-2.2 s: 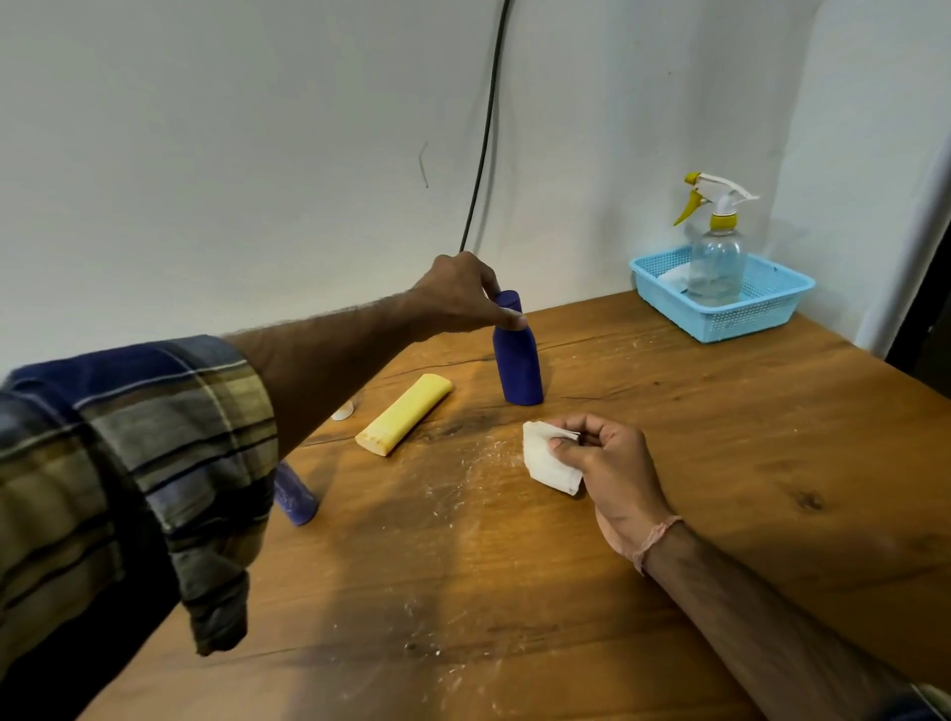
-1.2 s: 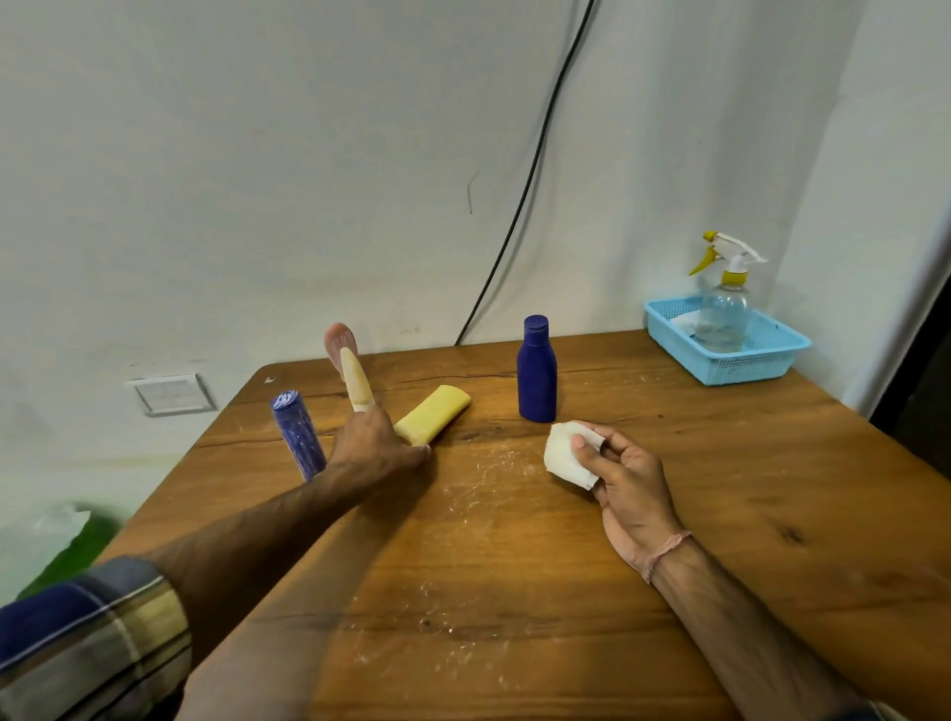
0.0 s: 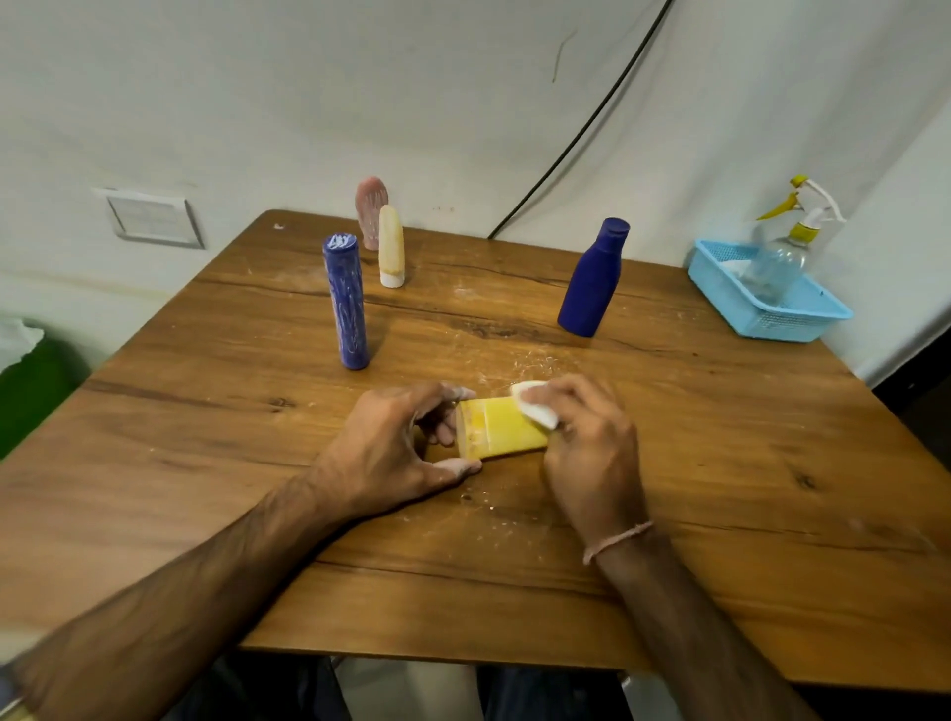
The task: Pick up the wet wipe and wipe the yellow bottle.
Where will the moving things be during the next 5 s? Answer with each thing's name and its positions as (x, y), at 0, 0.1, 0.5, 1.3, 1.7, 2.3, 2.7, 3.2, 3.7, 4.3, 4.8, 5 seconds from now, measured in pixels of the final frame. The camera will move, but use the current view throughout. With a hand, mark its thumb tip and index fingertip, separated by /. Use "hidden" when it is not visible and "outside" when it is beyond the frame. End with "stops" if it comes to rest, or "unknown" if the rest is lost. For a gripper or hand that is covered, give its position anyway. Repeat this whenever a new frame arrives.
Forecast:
white wet wipe: (533, 404) (546, 399) (545, 398) (553, 414) (544, 418) (524, 415) (494, 416) (528, 395) (579, 391) (520, 394) (560, 368) (557, 363)
yellow bottle: (508, 425) (507, 424) (503, 422) (505, 419) (504, 419) (504, 418) (492, 414) (479, 401) (496, 404) (486, 422) (514, 404) (513, 427)
left hand: (476, 463)/(473, 385) (478, 462)/(474, 383) (480, 458)/(472, 379) (477, 455)/(465, 381) (475, 452)/(460, 383) (479, 454)/(463, 389) (482, 440)/(462, 401) (481, 430)/(459, 383) (504, 415)/(489, 365) (519, 412)/(507, 367) (532, 402)/(505, 347) (547, 416)/(520, 326)
right hand: (567, 416)/(535, 389) (576, 404)/(541, 377) (580, 408)/(544, 381) (584, 428)/(550, 402) (575, 434)/(543, 403) (550, 435)/(516, 408) (506, 449)/(481, 410) (518, 411)/(514, 381) (580, 392)/(572, 363) (542, 407)/(525, 381) (579, 384)/(564, 351) (557, 370)/(551, 331)

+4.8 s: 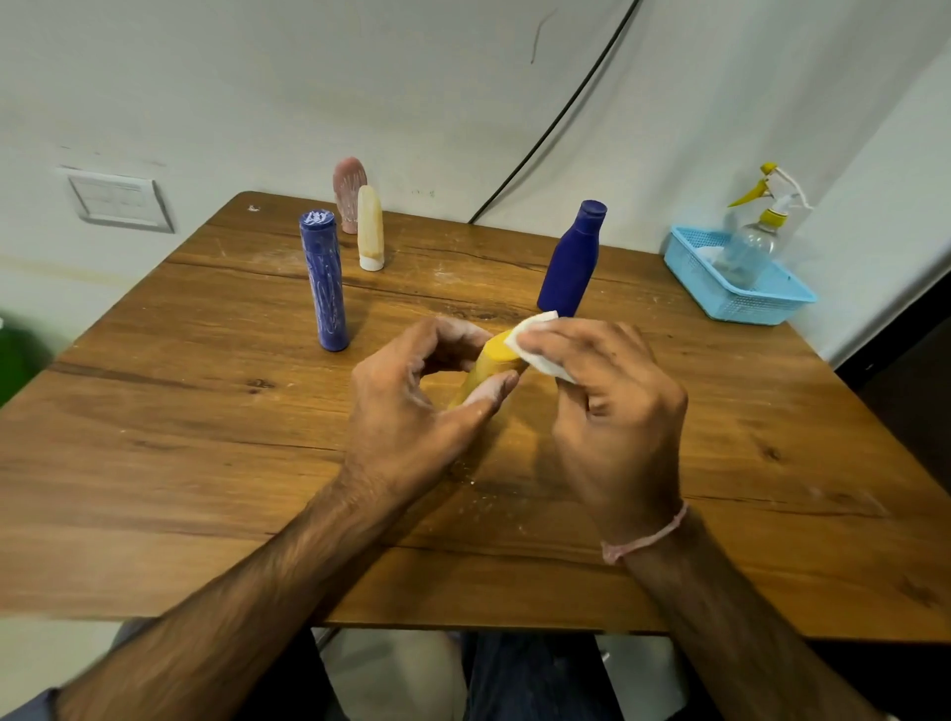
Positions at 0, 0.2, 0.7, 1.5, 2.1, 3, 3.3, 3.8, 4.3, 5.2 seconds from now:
white wet wipe: (536, 343) (533, 338) (508, 404) (477, 385) (443, 418) (452, 436) (536, 411) (533, 398) (515, 397) (601, 372)
yellow bottle: (489, 373) (487, 395) (447, 403) (464, 413) (465, 407) (477, 414) (473, 416) (477, 416) (474, 414) (521, 278)
left hand: (509, 377)/(482, 324) (523, 389)/(497, 303) (450, 444)/(413, 370) (487, 454)/(426, 387) (474, 450)/(420, 403) (483, 446)/(419, 415) (485, 443)/(418, 407) (483, 448)/(421, 404) (485, 455)/(431, 389) (534, 275)/(513, 233)
right hand: (555, 359)/(540, 326) (534, 346)/(527, 307) (525, 404)/(493, 375) (501, 396)/(472, 367) (472, 444)/(441, 414) (495, 452)/(459, 428) (564, 430)/(534, 396) (543, 404)/(515, 371) (544, 409)/(514, 375) (602, 358)/(610, 333)

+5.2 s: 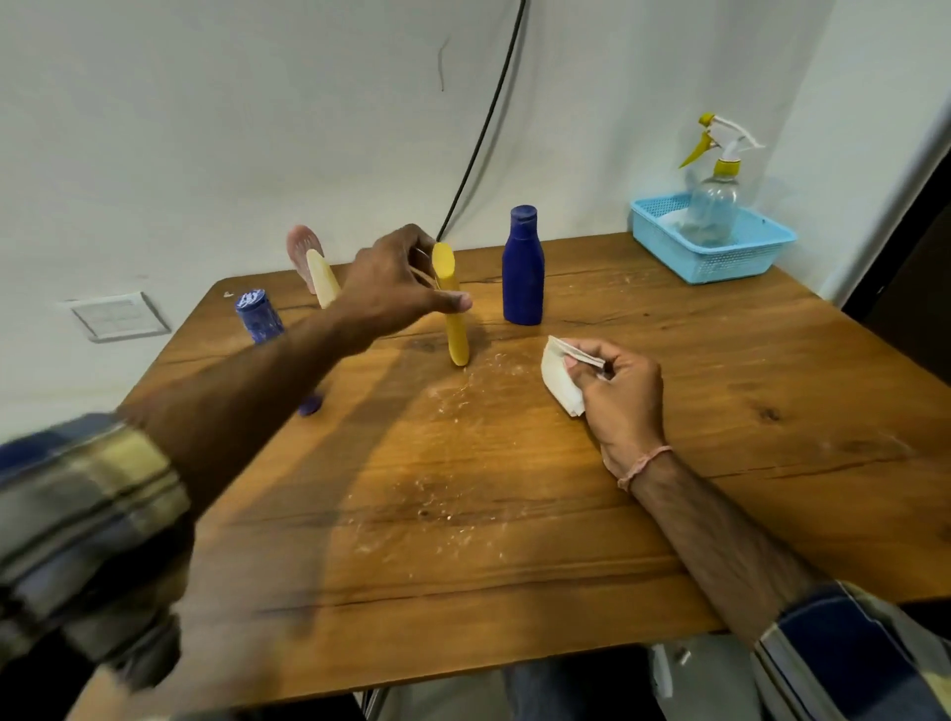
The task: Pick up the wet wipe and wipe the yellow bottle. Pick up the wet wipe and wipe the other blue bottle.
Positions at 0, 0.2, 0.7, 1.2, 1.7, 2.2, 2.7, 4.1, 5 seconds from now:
white wet wipe: (566, 373) (569, 376) (566, 378) (563, 381) (557, 384) (540, 391) (479, 327) (488, 321) (471, 425)
yellow bottle: (452, 305) (466, 288) (457, 282) stops
blue bottle with white streaks: (278, 349) (278, 349) (278, 349) (278, 349) (279, 357) (320, 353) (443, 397) (433, 392) (446, 448)
left hand: (472, 296)/(445, 260) (467, 279)/(471, 246) (443, 275)/(457, 241) (310, 263)/(319, 224) (262, 326)/(254, 304) (318, 309)/(305, 294) (445, 374)/(432, 336) (392, 372)/(385, 344) (408, 498)/(385, 457)
right hand: (565, 359)/(563, 333) (569, 361)/(566, 338) (563, 362)/(560, 345) (562, 366)/(560, 342) (556, 370)/(553, 348) (541, 378)/(535, 357) (488, 333)/(466, 305) (501, 328)/(468, 300) (494, 428)/(465, 412)

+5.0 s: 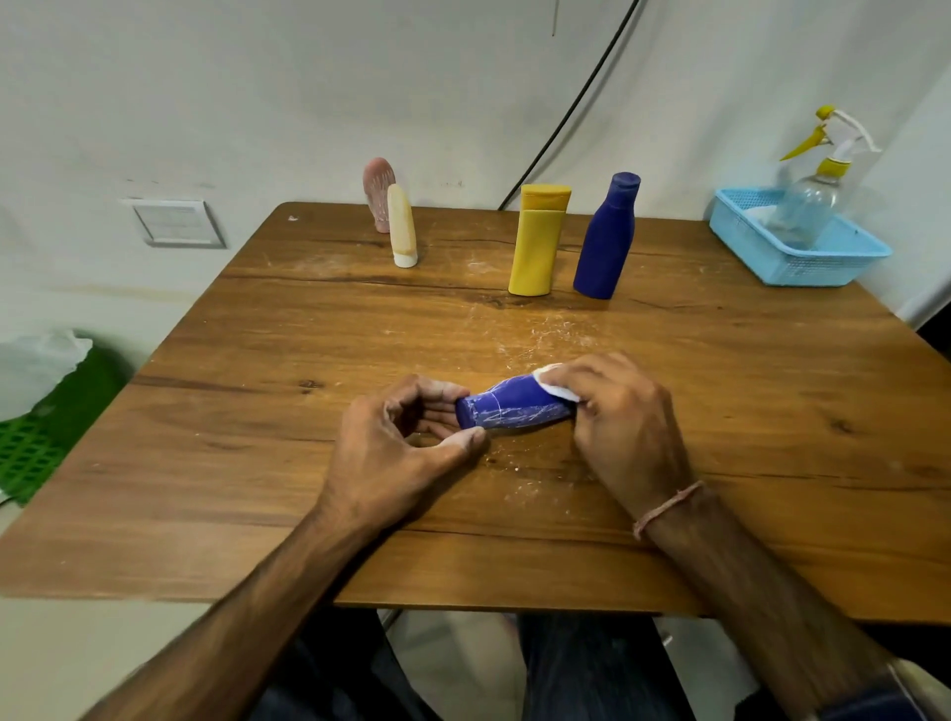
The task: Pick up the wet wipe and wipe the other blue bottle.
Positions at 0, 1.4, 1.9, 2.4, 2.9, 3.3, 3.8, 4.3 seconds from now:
white wet wipe: (554, 384) (506, 407) (478, 417) (517, 395) (495, 404) (475, 410) (509, 390) (588, 354)
blue bottle with white streaks: (517, 403) (520, 390) (523, 389) (502, 397) (508, 372) (510, 369) (509, 375) (521, 384)
left hand: (486, 442)/(467, 400) (481, 435)/(466, 393) (476, 426)/(464, 397) (472, 416)/(459, 382) (473, 414)/(461, 390) (459, 398)/(454, 392) (461, 393)/(459, 397) (471, 407)/(465, 392)
right hand: (579, 390)/(549, 370) (529, 418)/(494, 385) (504, 421)/(475, 405) (545, 399)/(519, 375) (515, 403)/(488, 385) (496, 406)/(476, 389) (533, 392)/(505, 367) (609, 360)/(582, 332)

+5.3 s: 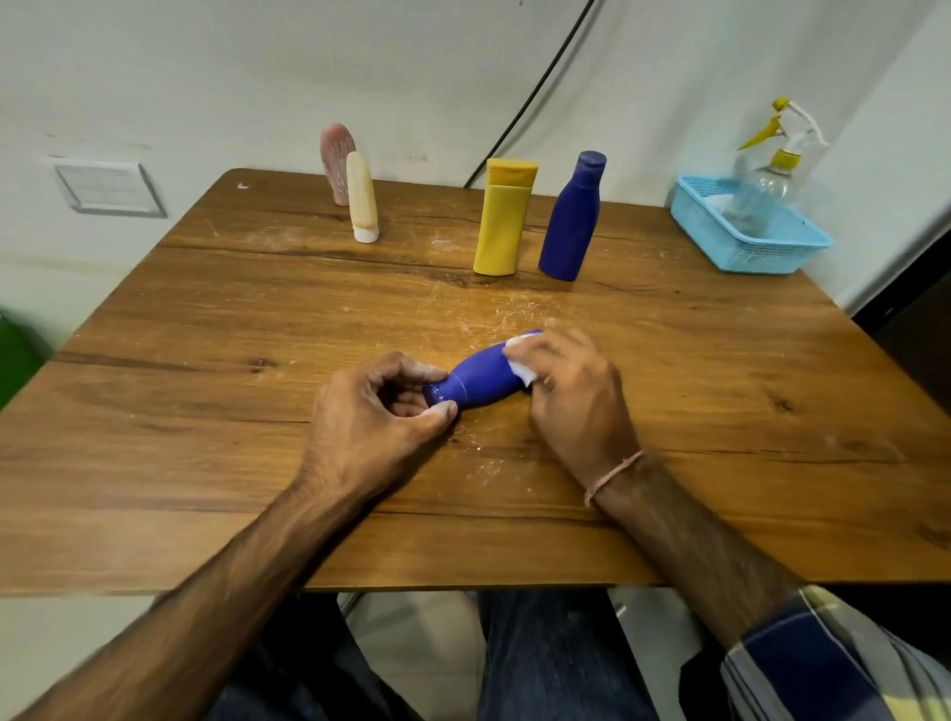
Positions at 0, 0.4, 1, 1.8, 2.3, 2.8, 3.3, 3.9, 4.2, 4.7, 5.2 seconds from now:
white wet wipe: (520, 358) (528, 355) (561, 359) (549, 381) (549, 385) (517, 395) (483, 389) (500, 383) (451, 406) (485, 391) (548, 367)
blue bottle with white streaks: (487, 375) (491, 381) (498, 382) (488, 394) (495, 390) (492, 394) (475, 406) (480, 405) (492, 391) (470, 400) (490, 389)
left hand: (451, 410)/(443, 378) (455, 423)/(448, 389) (461, 421)/(438, 361) (460, 431)/(425, 345) (475, 433)/(437, 376) (466, 437)/(429, 367) (460, 439)/(431, 368) (462, 429)/(428, 357) (462, 420)/(427, 358) (472, 417)/(421, 351) (465, 426)/(423, 352)
right hand: (543, 369)/(517, 345) (550, 363)/(524, 336) (586, 366)/(552, 340) (579, 385)/(545, 361) (561, 402)/(529, 375) (552, 410)/(514, 387) (519, 395)/(487, 379) (534, 386)/(503, 368) (486, 415)/(444, 399) (529, 396)/(497, 377) (580, 374)/(551, 351)

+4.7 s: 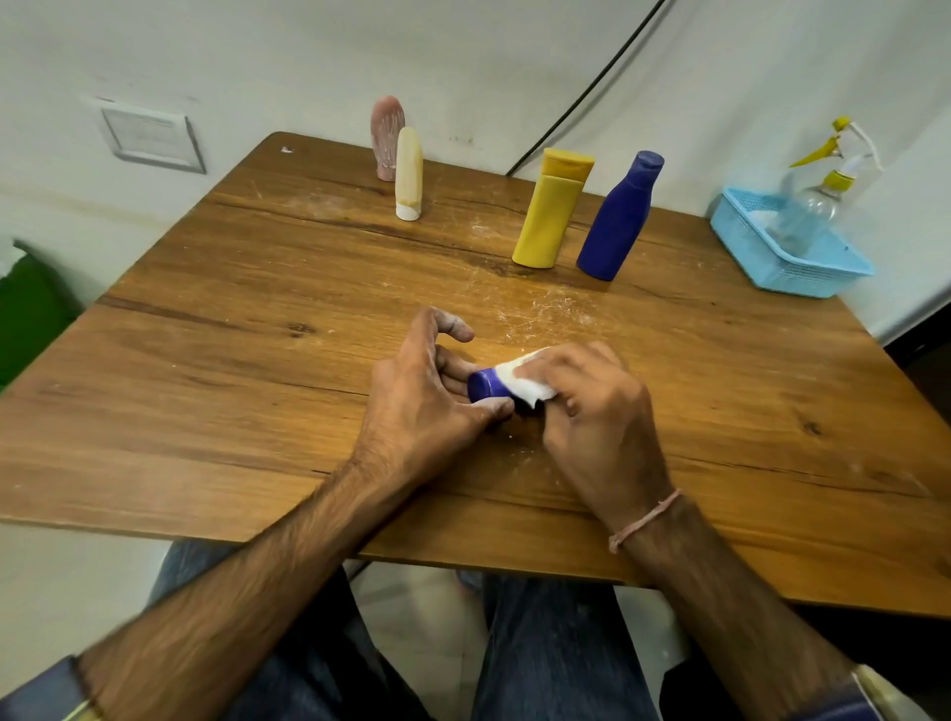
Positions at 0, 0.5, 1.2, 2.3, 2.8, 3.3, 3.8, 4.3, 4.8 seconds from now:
white wet wipe: (525, 379) (587, 363) (585, 361) (524, 380) (507, 383) (518, 392) (533, 388) (548, 353) (563, 326)
blue bottle with white streaks: (510, 387) (530, 378) (528, 377) (513, 391) (535, 386) (539, 374) (532, 370) (517, 370) (519, 360)
left hand: (509, 403)/(467, 332) (499, 412)/(468, 333) (507, 394)/(468, 347) (491, 412)/(469, 317) (493, 411)/(475, 333) (501, 407)/(479, 359) (499, 389)/(476, 373) (493, 360)/(477, 364) (480, 342)/(469, 375)
right hand: (568, 389)/(538, 366) (619, 373)/(591, 347) (609, 376)/(592, 348) (558, 395)/(528, 367) (550, 399)/(522, 374) (557, 407)/(522, 379) (575, 391)/(544, 372) (565, 372)/(539, 353) (585, 347)/(560, 318)

